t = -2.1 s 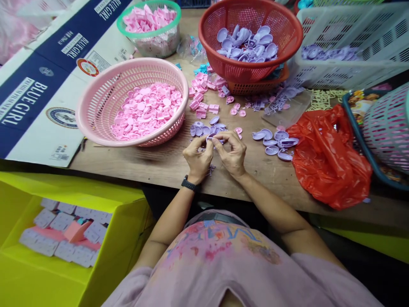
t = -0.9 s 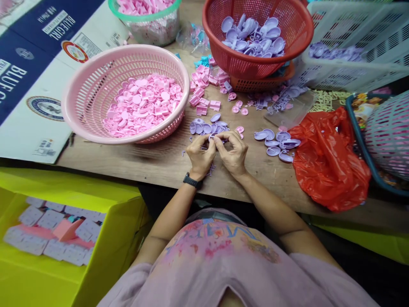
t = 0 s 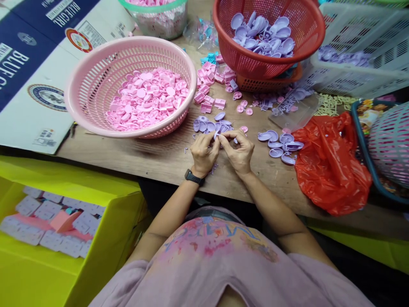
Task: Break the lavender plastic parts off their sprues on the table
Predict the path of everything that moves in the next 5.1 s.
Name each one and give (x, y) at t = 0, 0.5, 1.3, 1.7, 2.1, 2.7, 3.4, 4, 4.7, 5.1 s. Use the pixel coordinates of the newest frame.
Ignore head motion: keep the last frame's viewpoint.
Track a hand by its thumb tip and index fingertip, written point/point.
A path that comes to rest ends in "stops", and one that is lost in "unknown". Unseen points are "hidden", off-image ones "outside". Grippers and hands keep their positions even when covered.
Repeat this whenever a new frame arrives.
lavender oval plastic part: (216, 135) (217, 136) (221, 135) (234, 131) (243, 137) (258, 140) (258, 140) (258, 140) hidden hidden
lavender oval plastic part: hidden hidden hidden hidden hidden hidden (284, 133) (270, 132) (240, 136) (238, 137)
left hand: (218, 137)/(217, 133) (216, 139)/(218, 136) (223, 139)/(220, 133) (225, 142)/(224, 134) (220, 140)/(221, 139) (220, 140)/(220, 139) (219, 141)/(220, 136) (233, 145)/(234, 134) (239, 140)/(240, 134) (237, 141)/(238, 138)
right hand: (221, 136)/(221, 138) (221, 138)/(221, 142) (226, 134)/(224, 136) (239, 127)/(233, 128) (243, 125)/(239, 127) (270, 137)/(266, 136) (292, 130)/(288, 131) (280, 131)/(276, 132) (247, 137)/(242, 138) (243, 138)/(240, 143)

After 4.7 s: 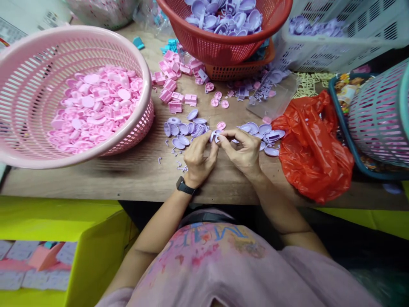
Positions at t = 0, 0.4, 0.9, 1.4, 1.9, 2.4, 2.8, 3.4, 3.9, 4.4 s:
lavender oval plastic part: (215, 136) (213, 138) (215, 137) (236, 145) stops
lavender oval plastic part: hidden hidden hidden hidden (268, 130) (256, 131) (238, 136) (258, 135) hidden hidden
left hand: (214, 142)/(214, 134) (212, 143)/(214, 139) (216, 144)/(216, 139) (226, 153)/(228, 148) (226, 153)/(228, 150) (228, 153)/(230, 150) (229, 151)/(230, 143) (226, 149)/(226, 149) (228, 152)/(226, 154) (228, 152)/(226, 154)
right hand: (221, 137)/(218, 139) (218, 140)/(216, 145) (220, 137)/(219, 142) (249, 132)/(246, 135) (267, 130)/(263, 131) (259, 123)/(261, 124) (240, 132)/(241, 130) (260, 126)/(257, 127) (253, 130)/(248, 129) (249, 133)/(244, 131)

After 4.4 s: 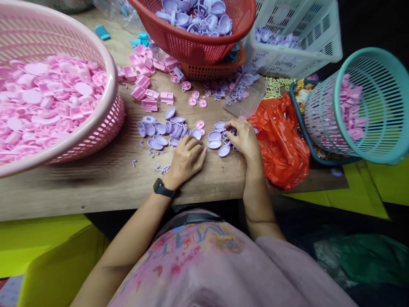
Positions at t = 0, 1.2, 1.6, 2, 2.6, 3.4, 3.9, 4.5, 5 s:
lavender oval plastic part: (226, 135) (210, 132) (199, 134) (194, 136) (193, 138) hidden hidden hidden hidden
left hand: (207, 151)/(206, 153) (209, 151)/(207, 139) (198, 144)/(199, 133) (191, 141)/(194, 136) (193, 145)/(196, 136) (204, 148)/(206, 142) (207, 151)/(211, 140) (186, 140)/(186, 133) (136, 132)/(137, 128)
right hand: (227, 132)/(222, 130) (212, 131)/(213, 128) (200, 139)/(202, 138) (196, 142)/(194, 144) (195, 142)/(194, 150) (247, 122)/(245, 127) (241, 138)/(243, 141) (211, 148)/(207, 149) (214, 133)/(210, 130)

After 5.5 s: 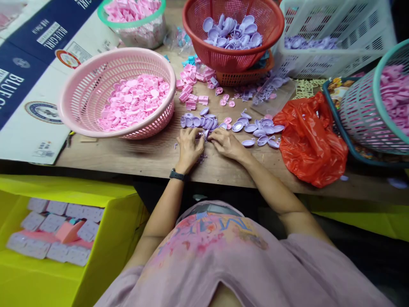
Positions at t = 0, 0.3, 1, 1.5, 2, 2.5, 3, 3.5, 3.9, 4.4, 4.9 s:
lavender oval plastic part: hidden (193, 131) (198, 133) (206, 137) (209, 137) (208, 137) (208, 136) (209, 139) (216, 138) (237, 129) (238, 127)
left hand: (202, 137)/(203, 133) (196, 135)/(199, 135) (200, 133)/(200, 135) (208, 134)/(206, 138) (210, 135)/(205, 140) (209, 137)/(207, 141) (208, 137)/(208, 139) (209, 139)/(211, 139) (217, 141)/(214, 137) (194, 132)/(190, 129) (192, 134)/(192, 134)
right hand: (213, 140)/(206, 141) (207, 153)/(207, 153) (216, 143)/(212, 144) (211, 135)/(212, 135) (212, 134)/(213, 135) (211, 135)/(212, 136) (211, 134)/(212, 136) (210, 137)/(212, 138) (219, 134)/(219, 136) (231, 128)/(229, 130) (211, 142)/(208, 141)

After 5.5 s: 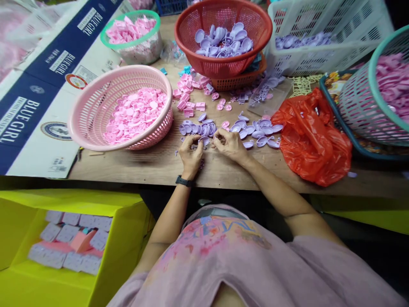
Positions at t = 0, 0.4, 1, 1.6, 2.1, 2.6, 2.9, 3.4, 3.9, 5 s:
lavender oval plastic part: (199, 140) (201, 139) (204, 141) (205, 144) (209, 142) (233, 133) (235, 130) hidden hidden hidden
lavender oval plastic part: hidden hidden (187, 139) (187, 139) (187, 139) (187, 141) (191, 142) (196, 142) (197, 142) (202, 142)
left hand: (202, 139)/(203, 138) (203, 139)/(201, 138) (203, 141)/(205, 142) (206, 145)/(209, 146) (210, 144)/(210, 141) (188, 140)/(184, 139) (188, 140)/(189, 140) (192, 141)/(194, 139) (194, 141)/(195, 140) (199, 143)/(201, 144)
right hand: (213, 141)/(212, 141) (208, 141)/(207, 141) (206, 142)/(204, 143) (208, 143)/(207, 146) (215, 139)/(214, 142) (228, 130)/(226, 131) (207, 144)/(205, 147) (211, 147)/(207, 146) (209, 145)/(205, 144) (205, 138)/(208, 138)

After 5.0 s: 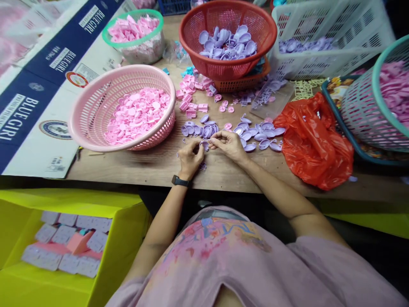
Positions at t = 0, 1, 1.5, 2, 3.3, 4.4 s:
lavender oval plastic part: (204, 144) (204, 143) (205, 143) (206, 144) (240, 142) (240, 142)
left hand: (202, 145)/(203, 145) (204, 145)/(204, 148) (205, 146)/(204, 150) (206, 148)/(206, 153) (191, 142)/(192, 140) (194, 142)/(197, 141)
right hand: (209, 140)/(210, 139) (207, 145)/(208, 145) (208, 146)/(209, 148) (209, 146)/(208, 148) (208, 150)/(207, 150) (206, 144)/(208, 141)

